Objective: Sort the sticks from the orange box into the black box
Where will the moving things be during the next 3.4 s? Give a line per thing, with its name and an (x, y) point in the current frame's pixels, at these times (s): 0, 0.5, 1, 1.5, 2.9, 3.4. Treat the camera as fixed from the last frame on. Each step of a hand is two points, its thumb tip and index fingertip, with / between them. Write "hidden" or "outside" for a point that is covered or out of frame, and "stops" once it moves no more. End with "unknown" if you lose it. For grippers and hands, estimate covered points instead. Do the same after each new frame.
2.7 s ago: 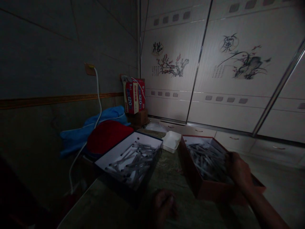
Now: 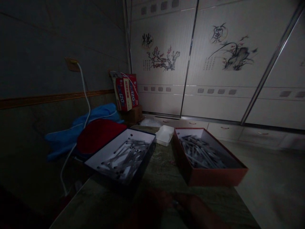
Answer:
gray pen-like stick: (173, 202) (175, 205) (171, 198) (168, 191) (165, 185) (166, 185)
left hand: (170, 207)/(171, 208) (170, 206)/(170, 206) (160, 193)/(161, 199) (160, 181)/(162, 180) (159, 179)/(156, 181) (160, 179)/(154, 179)

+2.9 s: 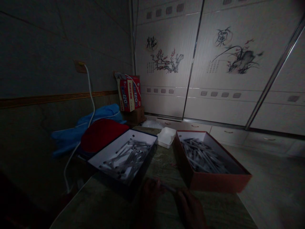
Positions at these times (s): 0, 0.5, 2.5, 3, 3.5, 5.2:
left hand: (160, 181)/(157, 182) (161, 180)/(155, 180) (158, 182)/(155, 181) (159, 180)/(155, 182) (155, 184)/(151, 181) (168, 188)/(166, 187)
right hand: (179, 194)/(176, 192) (180, 197)/(176, 192) (179, 194)/(175, 196) (179, 193)/(176, 194) (192, 188)/(192, 189) unknown

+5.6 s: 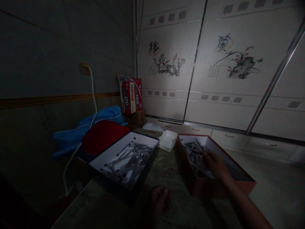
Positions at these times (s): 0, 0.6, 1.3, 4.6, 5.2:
left hand: (167, 187)/(170, 192) (175, 205)/(175, 204) (132, 168)/(135, 168) (159, 192)/(159, 183) (163, 190)/(159, 187)

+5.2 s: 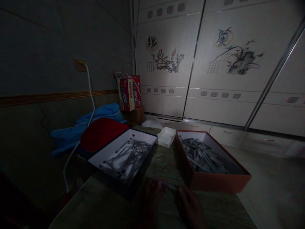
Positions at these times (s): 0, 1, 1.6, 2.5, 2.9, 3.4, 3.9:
left hand: (161, 185)/(157, 183) (162, 182)/(157, 181) (161, 181)/(158, 180) (162, 180)/(158, 181) (161, 180)/(159, 180) stops
right hand: (178, 191)/(175, 195) (177, 195)/(174, 193) (179, 191)/(176, 197) (179, 190)/(176, 197) (180, 189)/(176, 194) (182, 189)/(180, 189) (186, 185)/(183, 193)

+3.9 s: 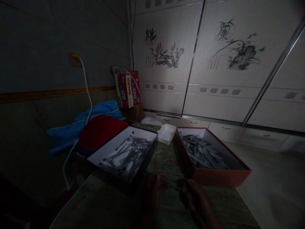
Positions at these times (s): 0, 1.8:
gray pen-like stick: (172, 185) (212, 136)
left hand: (160, 175)/(159, 175) (171, 182)/(171, 186)
right hand: (188, 180)/(184, 188) (208, 142)/(210, 144)

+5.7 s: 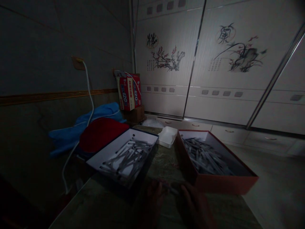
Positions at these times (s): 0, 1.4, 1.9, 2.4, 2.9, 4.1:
right hand: (182, 191)/(177, 192) (182, 199)/(179, 200) (182, 195)/(178, 199) (183, 195)/(180, 203) (182, 195)/(179, 195) (186, 193)/(184, 193)

